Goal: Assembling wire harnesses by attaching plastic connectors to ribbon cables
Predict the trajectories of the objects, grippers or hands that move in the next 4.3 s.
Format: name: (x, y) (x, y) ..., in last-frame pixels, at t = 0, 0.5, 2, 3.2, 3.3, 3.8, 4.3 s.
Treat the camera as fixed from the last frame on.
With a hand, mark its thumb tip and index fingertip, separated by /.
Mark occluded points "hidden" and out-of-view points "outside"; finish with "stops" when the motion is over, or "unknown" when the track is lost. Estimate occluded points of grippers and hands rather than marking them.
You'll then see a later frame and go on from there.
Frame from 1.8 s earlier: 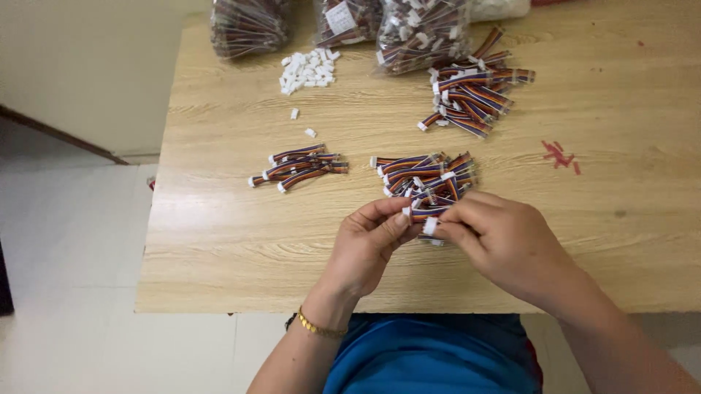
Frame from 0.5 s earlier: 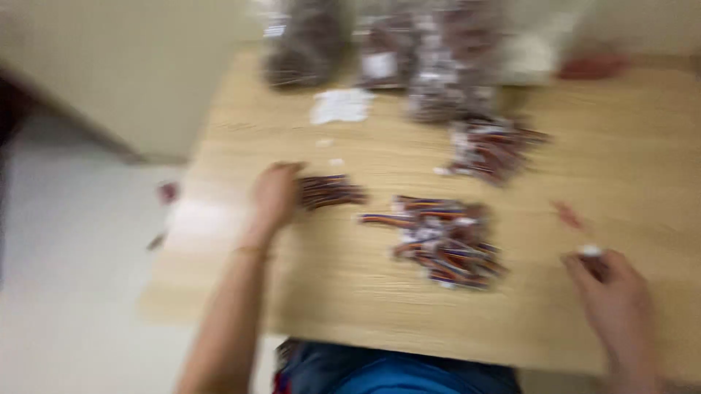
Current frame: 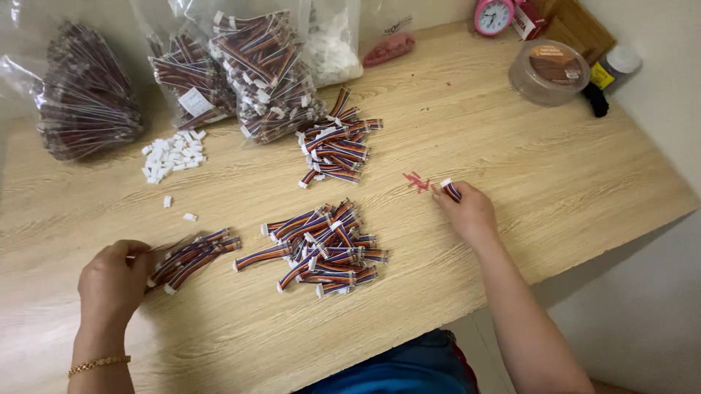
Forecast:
ribbon cable with white connector: (451, 192) (436, 202) (329, 281) (318, 285) (319, 288) (321, 282) (406, 205)
ribbon cable with white connector: (175, 247) (214, 225) (304, 265) (309, 282) (310, 284) (315, 275) (330, 246)
left hand: (146, 255)/(148, 250) (182, 261)/(177, 245) (307, 278)/(298, 253) (309, 288)/(306, 271) (308, 288)/(306, 271) (316, 282)/(314, 267) (182, 263)/(175, 244)
right hand: (436, 195)/(445, 196) (417, 208)/(420, 207) (310, 289)/(298, 266) (319, 282)/(333, 279) (319, 284)/(334, 280) (320, 276)/(337, 279) (396, 215)/(400, 212)

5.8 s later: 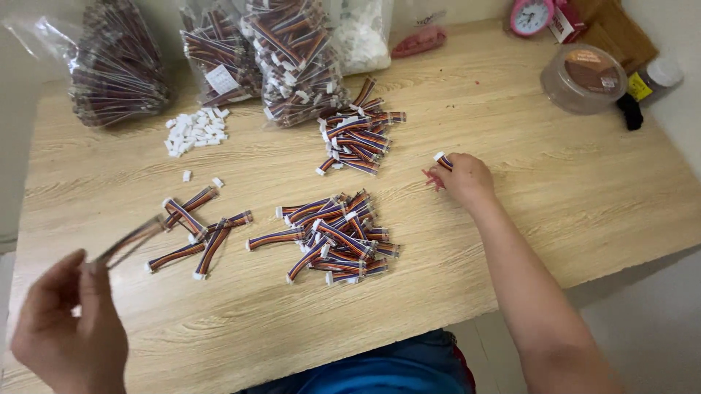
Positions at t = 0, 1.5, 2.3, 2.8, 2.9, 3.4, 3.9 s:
ribbon cable with white connector: (445, 162) (355, 228) (340, 242) (345, 237) (343, 241) (337, 252) (341, 247)
ribbon cable with white connector: (131, 241) (324, 219) (316, 240) stops
left hand: (93, 262)/(83, 255) (299, 240)/(298, 227) (311, 242)/(306, 234) (310, 243)/(302, 236) (310, 243)/(303, 236) (317, 250)/(305, 236) (318, 250)/(307, 236)
right hand: (434, 169)/(444, 176) (330, 252)/(323, 238) (318, 252)/(310, 224) (320, 253)/(314, 228) (319, 255)/(311, 227) (324, 261)/(307, 239) (323, 263)/(315, 248)

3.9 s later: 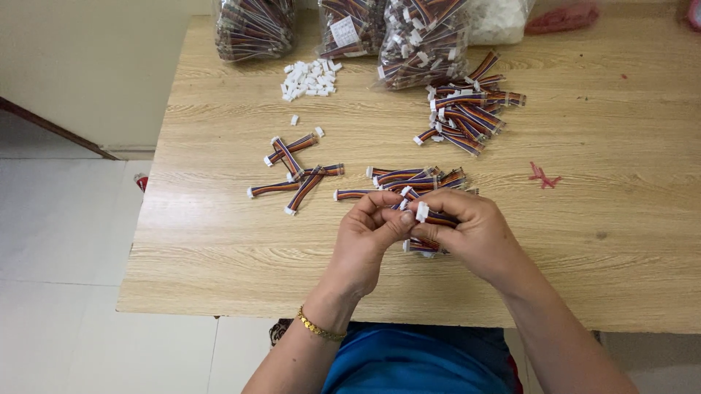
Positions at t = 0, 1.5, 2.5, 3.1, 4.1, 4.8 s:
ribbon cable with white connector: (436, 217) (447, 198) (548, 170) (585, 150) (468, 210) (449, 227)
ribbon cable with white connector: (403, 207) (420, 198) stops
ribbon cable with white connector: (287, 156) (287, 156) (261, 161) (345, 188) (420, 201) (411, 206)
left hand: (409, 215)/(399, 200) (349, 172)/(360, 152) (251, 168)/(245, 161) (334, 215)/(330, 206) (413, 209)/(412, 195) (414, 215)/(408, 197)
right hand: (413, 228)/(410, 211) (450, 202)/(450, 194) (531, 177)/(539, 176) (565, 155)/(564, 162) (436, 221)/(435, 204) (427, 228)/(420, 208)

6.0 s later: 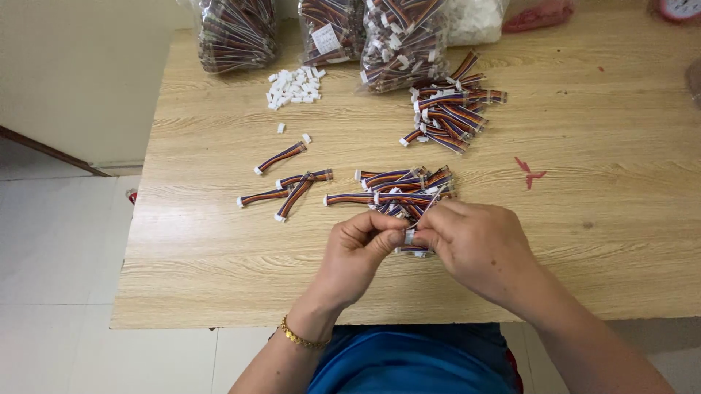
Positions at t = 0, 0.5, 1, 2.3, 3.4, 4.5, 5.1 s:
ribbon cable with white connector: (414, 236) (421, 202) (557, 190) (556, 147) (452, 198) (464, 218) (441, 226)
ribbon cable with white connector: (422, 216) (424, 188) (376, 210) stops
ribbon cable with white connector: (280, 156) (280, 156) (286, 156) (326, 188) (417, 197) (424, 213) (411, 215)
left hand: (402, 232)/(404, 222) (406, 206)/(408, 188) (252, 170)/(253, 169) (304, 221)/(294, 202) (424, 227)/(425, 229) (415, 218)/(424, 203) (416, 222)/(405, 191)
right hand: (416, 232)/(428, 232) (427, 203)/(430, 202) (530, 191)/(538, 192) (539, 149)/(541, 160) (427, 208)/(427, 217) (432, 225)/(430, 199) (426, 232)/(418, 210)

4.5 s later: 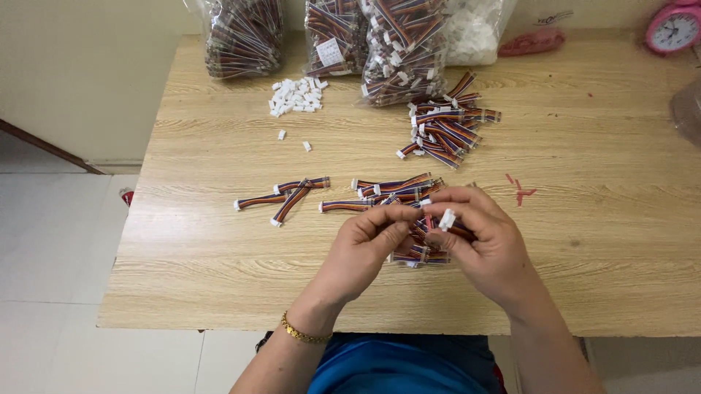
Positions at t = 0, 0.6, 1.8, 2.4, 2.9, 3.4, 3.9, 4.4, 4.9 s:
ribbon cable with white connector: (457, 227) (434, 234) (423, 242) (423, 211) (503, 217) (563, 221) (522, 170) (538, 175) (459, 205)
ribbon cable with white connector: (418, 221) (406, 223) (418, 233) (420, 201) (380, 169) stops
ribbon cable with white connector: (303, 185) (303, 185) (303, 185) (303, 185) (304, 182) (309, 180) (289, 168) (342, 203) (377, 195)
left hand: (409, 225)/(419, 212) (410, 230)/(400, 200) (409, 239)/(412, 226) (414, 215)/(417, 202) (278, 191)/(276, 173) (285, 185)/(287, 182) (264, 183)/(264, 179) (312, 213)/(317, 200) (339, 208)/(346, 198)
right hand: (426, 232)/(424, 208) (419, 240)/(413, 218) (422, 240)/(436, 244) (426, 217)/(434, 215) (490, 219)/(492, 216) (545, 220)/(546, 220) (507, 177)/(523, 182) (525, 178)/(529, 182) (431, 213)/(423, 204)

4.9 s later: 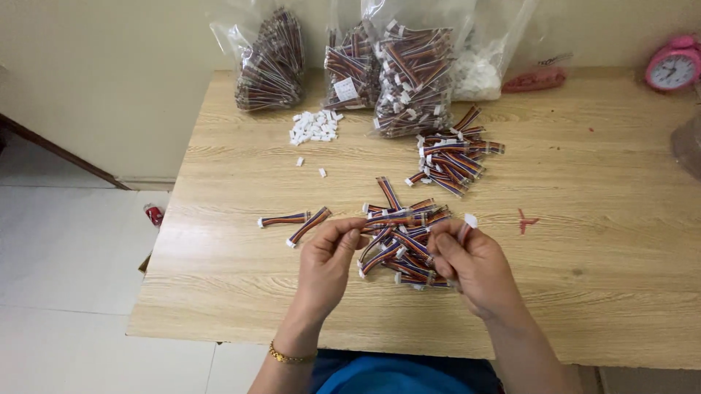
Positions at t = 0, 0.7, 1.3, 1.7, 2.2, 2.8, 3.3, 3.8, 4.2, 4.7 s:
ribbon cable with white connector: (464, 231) (451, 220) (423, 231) (406, 230) (411, 233) (414, 227) (409, 226) (409, 228) (488, 205) (548, 207)
ribbon cable with white connector: (390, 220) (393, 203) (400, 208) (374, 213) (378, 223) (397, 225) (399, 222) (399, 222) (392, 206) (392, 206)
small red plastic clip: hidden (418, 229) (402, 225) hidden hidden hidden hidden hidden hidden hidden
left hand: (355, 230)/(362, 222) (377, 221)/(382, 212) (384, 225)/(378, 207) (386, 228)/(376, 207) (389, 231)/(384, 216) (395, 229)/(397, 217) (400, 228)/(403, 216) (405, 228)/(406, 217) (311, 221)/(312, 205) (300, 237)/(294, 234)
right hand: (439, 238)/(432, 229) (421, 226)/(418, 222) (398, 233)/(395, 215) (392, 236)/(385, 214) (392, 235)/(385, 218) (417, 223)/(418, 226) (413, 219)/(420, 223) (412, 222)/(417, 223) (480, 215)/(482, 205) (528, 208)/(537, 214)

